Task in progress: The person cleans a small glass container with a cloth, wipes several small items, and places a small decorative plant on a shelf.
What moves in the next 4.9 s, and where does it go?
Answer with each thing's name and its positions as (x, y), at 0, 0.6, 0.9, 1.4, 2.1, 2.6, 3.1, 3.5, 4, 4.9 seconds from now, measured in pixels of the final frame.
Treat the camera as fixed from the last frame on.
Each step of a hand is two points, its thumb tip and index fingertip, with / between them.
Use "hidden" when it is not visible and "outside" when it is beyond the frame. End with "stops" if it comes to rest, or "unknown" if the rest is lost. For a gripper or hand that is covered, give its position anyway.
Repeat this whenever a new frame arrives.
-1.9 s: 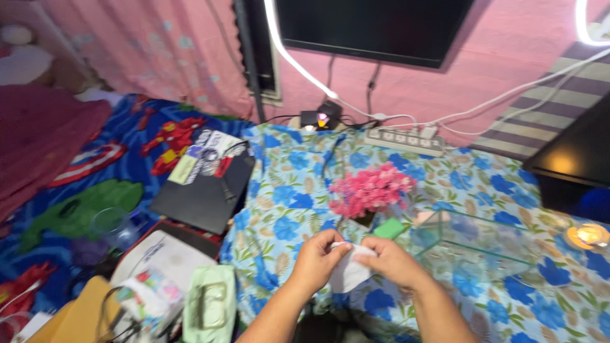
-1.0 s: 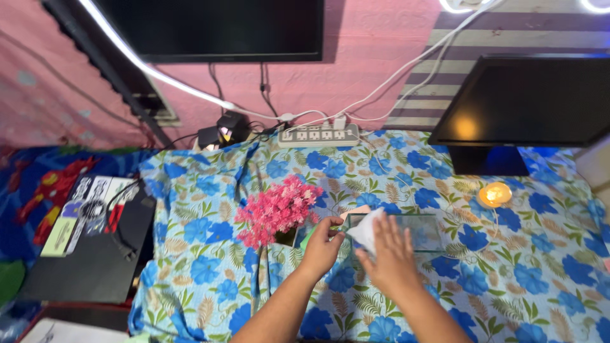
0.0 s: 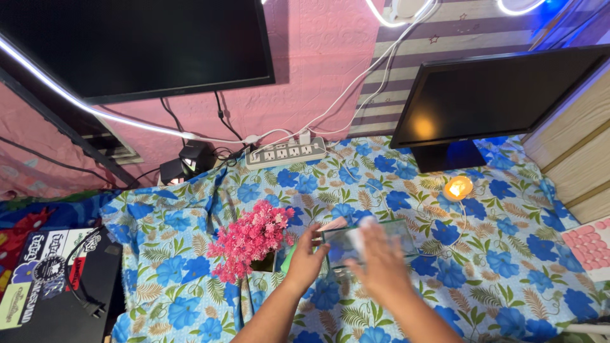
clear rectangular glass container: (370, 246) (371, 246) (371, 245) (368, 246) (367, 247) (367, 245) (382, 238) (390, 233) (396, 232) (381, 223)
white wet wipe: (360, 236) (336, 249) (398, 231) (405, 229) (389, 221) (403, 230) (408, 263) (410, 249) (387, 256) (355, 265)
left hand: (328, 245)/(320, 225) (319, 235)/(328, 229) (323, 258)/(325, 226) (344, 276)/(324, 225) (342, 276)/(326, 228) (342, 275)/(323, 227) (371, 253)/(336, 214) (397, 240)/(354, 196) (409, 237)/(382, 193) (374, 217)/(353, 191)
right hand: (348, 261)/(366, 226) (320, 286)/(333, 244) (382, 252)/(397, 224) (411, 240)/(407, 221) (364, 250)/(384, 222) (398, 234)/(407, 213) (420, 254)/(415, 249) (414, 251)/(415, 245) (374, 267)/(365, 246) (362, 302)/(357, 279)

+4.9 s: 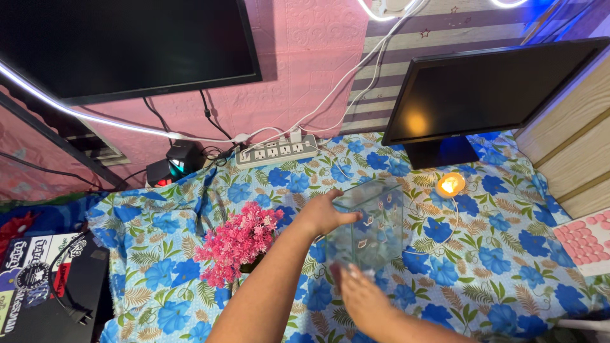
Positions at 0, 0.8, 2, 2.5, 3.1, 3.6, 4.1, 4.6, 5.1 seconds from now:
clear rectangular glass container: (367, 227) (361, 231) (357, 230) (362, 233) (371, 241) (367, 269) (365, 285) (362, 291) (362, 290)
white wet wipe: (343, 269) (363, 233) (389, 194) (396, 243) (416, 258) (418, 245) (388, 262) (328, 262) (354, 257)
left hand: (360, 220)/(340, 193) (345, 220)/(327, 197) (344, 226)/(327, 199) (348, 226)/(332, 198) (339, 270)/(339, 217) (323, 300)/(334, 247) (321, 334)/(334, 287) outside/(331, 303) (318, 341)/(330, 300)
right hand: (350, 306)/(346, 283) (353, 269)/(360, 237) (384, 215)/(387, 192) (393, 247)/(404, 231) (422, 253)/(419, 241) (426, 239)/(418, 228) (385, 267)/(384, 255) (342, 278)/(330, 263) (330, 270)/(325, 264)

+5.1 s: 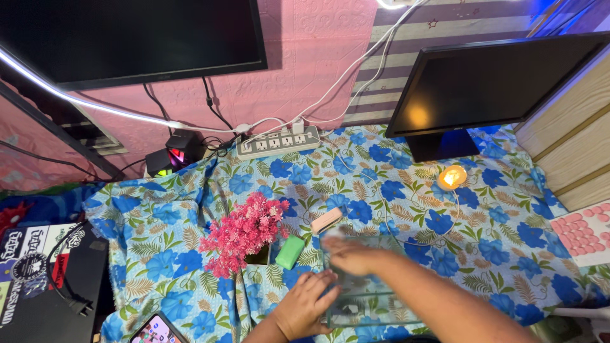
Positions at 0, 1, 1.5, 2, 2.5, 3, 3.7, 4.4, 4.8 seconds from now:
clear rectangular glass container: (370, 279) (369, 239) (358, 234) (335, 241) stops
white wet wipe: (360, 247) (414, 237) (379, 227) (310, 276) (222, 326) outside (184, 334) (199, 338) (192, 319)
smartphone: (157, 331) (157, 331) (157, 331) (157, 331) (157, 331) (157, 331) (157, 331) outside (143, 339)
left hand: (326, 329)/(338, 288) (331, 266)/(332, 214) (336, 260)/(317, 205) (283, 269)/(280, 275) outside/(173, 341) outside outside outside outside
right hand: (335, 261)/(329, 255) (406, 215)/(397, 208) (386, 215)/(381, 205) (316, 250)/(311, 243) (220, 321)/(220, 313) (178, 340)/(176, 337) (167, 323)/(167, 321) (190, 321)/(187, 331) (182, 306)/(174, 317)

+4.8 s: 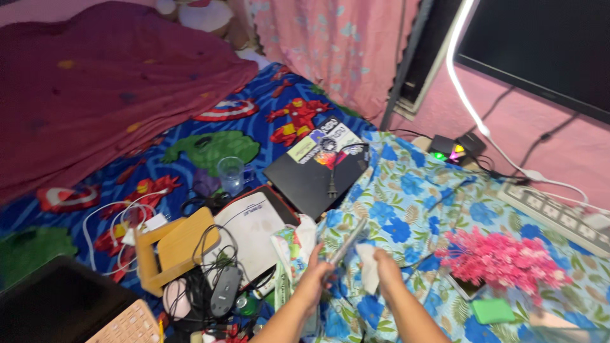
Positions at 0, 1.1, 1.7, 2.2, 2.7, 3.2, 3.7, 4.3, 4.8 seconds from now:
clear rectangular glass container: (577, 333) (577, 333) (577, 333) (577, 333) (577, 333) (577, 333) (577, 333) outside outside
white wet wipe: (368, 267) (337, 232) (307, 232) (290, 232) (342, 244) (348, 255) stops
white paper tissue: hidden hidden hidden (330, 224) (410, 270) (472, 317) outside outside outside
smartphone: (345, 245) (251, 230) (252, 225) (252, 225) (252, 225) (252, 225) (252, 225) hidden hidden
left hand: (329, 266)/(322, 246) (271, 247)/(251, 223) (307, 269)/(295, 227) (299, 264)/(292, 232) (346, 249)/(345, 231) (444, 317)/(446, 289) outside outside/(588, 330) outside/(573, 334)
right hand: (374, 252)/(361, 252) (342, 225)/(339, 221) (302, 233)/(305, 229) (359, 219)/(356, 212) (422, 263)/(418, 258) (487, 319)/(489, 311) outside outside outside

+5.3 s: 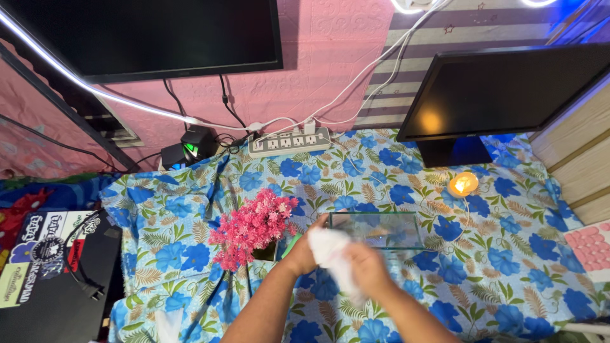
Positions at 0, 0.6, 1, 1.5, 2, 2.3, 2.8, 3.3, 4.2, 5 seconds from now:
clear rectangular glass container: (376, 232) (377, 234) (377, 234) (372, 235) (377, 236) (373, 234) (371, 246) (365, 250) stops
white paper tissue: (335, 257) (347, 221) (369, 218) (409, 212) (425, 218) (408, 213) (413, 260) (397, 251) (395, 267) (370, 220)
left hand: (338, 258)/(328, 211) (340, 260)/(333, 214) (339, 261)/(329, 214) (339, 260)/(330, 213) (342, 263)/(324, 216) (339, 247)/(327, 218) (340, 219)/(343, 203) (337, 220)/(332, 198) (345, 225)/(334, 201) unknown
right hand: (347, 256)/(338, 247) (332, 253)/(349, 218) (362, 245)/(375, 215) (404, 231)/(416, 210) (433, 218)/(430, 210) (420, 212)/(413, 205) (427, 261)/(421, 251) (411, 242)/(393, 234) (382, 247)/(375, 238) (360, 209)/(358, 204)

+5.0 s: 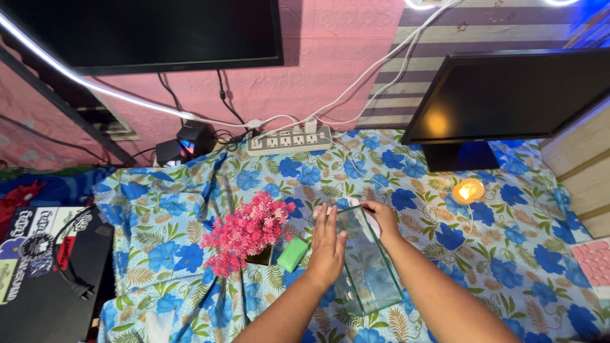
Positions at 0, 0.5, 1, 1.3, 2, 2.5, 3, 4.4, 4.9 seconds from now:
clear rectangular glass container: (366, 261) (365, 261) (369, 267) (359, 260) (378, 265) (383, 265) (381, 257) (377, 248) (370, 249)
white paper tissue: (371, 225) (374, 262) (365, 245) (329, 242) (331, 239) (338, 249) (325, 255) (340, 238) (345, 245)
right hand: (361, 213)/(359, 208) (371, 279)/(368, 275) (378, 230)/(375, 221) (351, 259)/(375, 215) (386, 289)/(382, 222) (397, 301)/(391, 234) (401, 286)/(410, 216) (378, 258)/(403, 205) (371, 260)/(392, 209)

